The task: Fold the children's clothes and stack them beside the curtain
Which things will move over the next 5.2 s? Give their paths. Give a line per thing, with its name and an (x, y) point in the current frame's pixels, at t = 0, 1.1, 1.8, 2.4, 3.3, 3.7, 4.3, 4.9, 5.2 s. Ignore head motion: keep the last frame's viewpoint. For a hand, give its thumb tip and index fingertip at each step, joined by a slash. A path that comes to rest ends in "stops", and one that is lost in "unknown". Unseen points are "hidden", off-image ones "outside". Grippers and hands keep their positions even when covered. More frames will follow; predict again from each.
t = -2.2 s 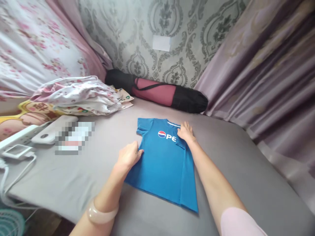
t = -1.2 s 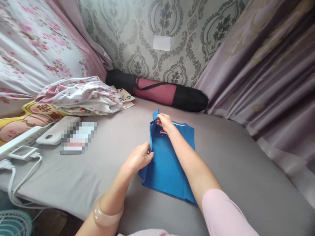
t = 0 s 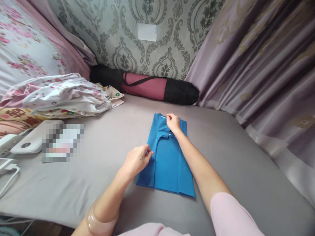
left hand: (152, 153)/(151, 156) (154, 158)/(156, 161) (154, 153)/(155, 156) (143, 137)/(144, 139) (140, 135)/(140, 136) (157, 156)/(153, 160) (158, 163)/(154, 168) (163, 164)/(158, 147) (161, 170)/(157, 151)
right hand: (168, 117)/(165, 115) (160, 111)/(157, 110) (154, 122)/(158, 116) (156, 127)/(161, 121) (132, 181)/(136, 159) (168, 176)/(165, 172) (183, 179)/(177, 177) (172, 174)/(173, 157) (174, 182)/(174, 163)

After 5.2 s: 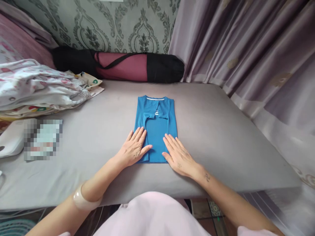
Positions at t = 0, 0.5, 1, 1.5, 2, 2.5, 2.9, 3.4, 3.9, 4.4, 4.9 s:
blue children's T-shirt: (156, 129) (156, 130) (156, 124) (157, 119) stops
left hand: (151, 147)/(147, 132) (139, 165)/(145, 159) (140, 148)/(146, 145) (145, 119)/(148, 120) (147, 126)/(148, 119) (153, 134)/(147, 122) (148, 132)/(143, 123) (145, 132)/(146, 124) (139, 130)/(144, 123) (127, 122)/(131, 116) (135, 124)/(137, 121)
right hand: (163, 154)/(162, 139) (178, 163)/(170, 158) (179, 150)/(172, 151) (172, 120)/(168, 123) (167, 123)/(165, 118) (162, 133)/(162, 123) (172, 133)/(173, 122) (164, 135)/(166, 123) (156, 134)/(152, 124) (136, 133)/(132, 123) (147, 127)/(140, 122)

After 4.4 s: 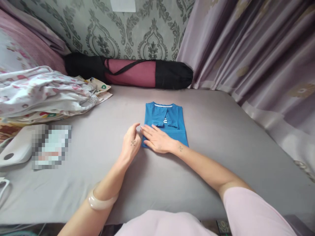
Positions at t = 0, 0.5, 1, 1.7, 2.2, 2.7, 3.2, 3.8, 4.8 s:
blue children's T-shirt: (165, 127) (165, 127) (166, 127) (166, 127) (167, 128) (169, 143) (166, 137) stops
left hand: (136, 131)/(140, 124) (143, 133)/(146, 129) (155, 141)/(154, 134) (151, 141)/(155, 136) (140, 143)/(152, 135) (147, 154)/(149, 154) (150, 129)/(149, 132) (146, 129)/(145, 131) (158, 135)/(157, 126)
right hand: (145, 142)/(140, 131) (156, 136)/(149, 130) (181, 141)/(179, 138) (189, 146)/(178, 135) (195, 145)/(180, 135) (199, 160)/(194, 164) (186, 129)/(188, 137) (185, 130)/(184, 133) (162, 137)/(160, 127)

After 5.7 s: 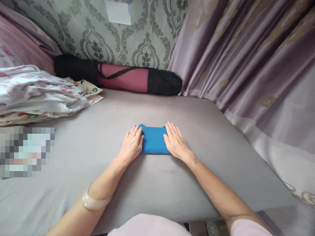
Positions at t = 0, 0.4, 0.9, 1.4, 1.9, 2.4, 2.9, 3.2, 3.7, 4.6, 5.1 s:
left hand: (142, 136)/(142, 129) (141, 137)/(141, 131) (136, 133)/(141, 129) (129, 130)/(134, 127) (126, 130)/(131, 127) (127, 130)/(131, 127) (136, 131)/(138, 127) (147, 140)/(145, 130) (150, 139)/(150, 130) (137, 129)/(136, 125) (139, 127)/(137, 126)
right hand: (165, 136)/(167, 126) (162, 139)/(163, 129) (147, 137)/(149, 128) (143, 136)/(144, 128) (135, 138)/(138, 128) (128, 141)/(130, 129) (148, 134)/(150, 126) (158, 134)/(161, 126) (152, 140)/(152, 130) (171, 130)/(168, 128) (171, 130)/(169, 129)

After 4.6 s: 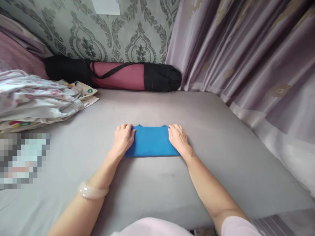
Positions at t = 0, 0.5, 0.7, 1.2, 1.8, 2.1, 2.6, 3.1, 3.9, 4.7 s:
blue children's T-shirt: (152, 141) (152, 141) (153, 141) (153, 124) (154, 138) (154, 138) (154, 138) (154, 138) (153, 139) (155, 141)
left hand: (134, 130)/(133, 126) (136, 129)/(133, 128) (135, 127)/(129, 123) (125, 122)/(118, 115) (130, 144)/(138, 146) (147, 133)/(149, 126) (150, 138)/(150, 128) (151, 137)/(146, 127) (147, 136)/(140, 126) (141, 138)/(132, 143)
right hand: (170, 129)/(168, 127) (171, 129)/(168, 128) (174, 128)/(172, 127) (181, 122)/(179, 118) (176, 148)/(172, 150) (162, 129)/(158, 123) (153, 138)/(152, 127) (158, 135)/(160, 125) (163, 133)/(167, 124) (175, 138)/(177, 146)

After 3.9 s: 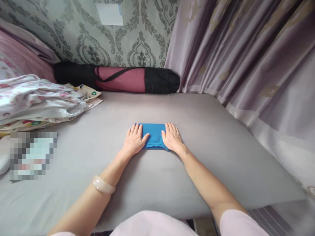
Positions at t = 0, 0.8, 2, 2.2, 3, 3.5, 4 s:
blue children's T-shirt: (154, 136) (149, 136) (198, 123) (210, 120) (212, 116) (212, 116) (211, 113)
left hand: (148, 134)/(141, 125) (143, 136)/(134, 140) (200, 114)/(199, 112) (204, 116)/(207, 111) (198, 121)/(200, 117) (195, 126)/(196, 123) (193, 124)/(193, 124)
right hand: (163, 131)/(166, 124) (174, 136)/(177, 143) (224, 127)/(223, 121) (236, 122)/(231, 118) (239, 121)/(231, 114) (239, 120)/(231, 116) (210, 120)/(205, 117)

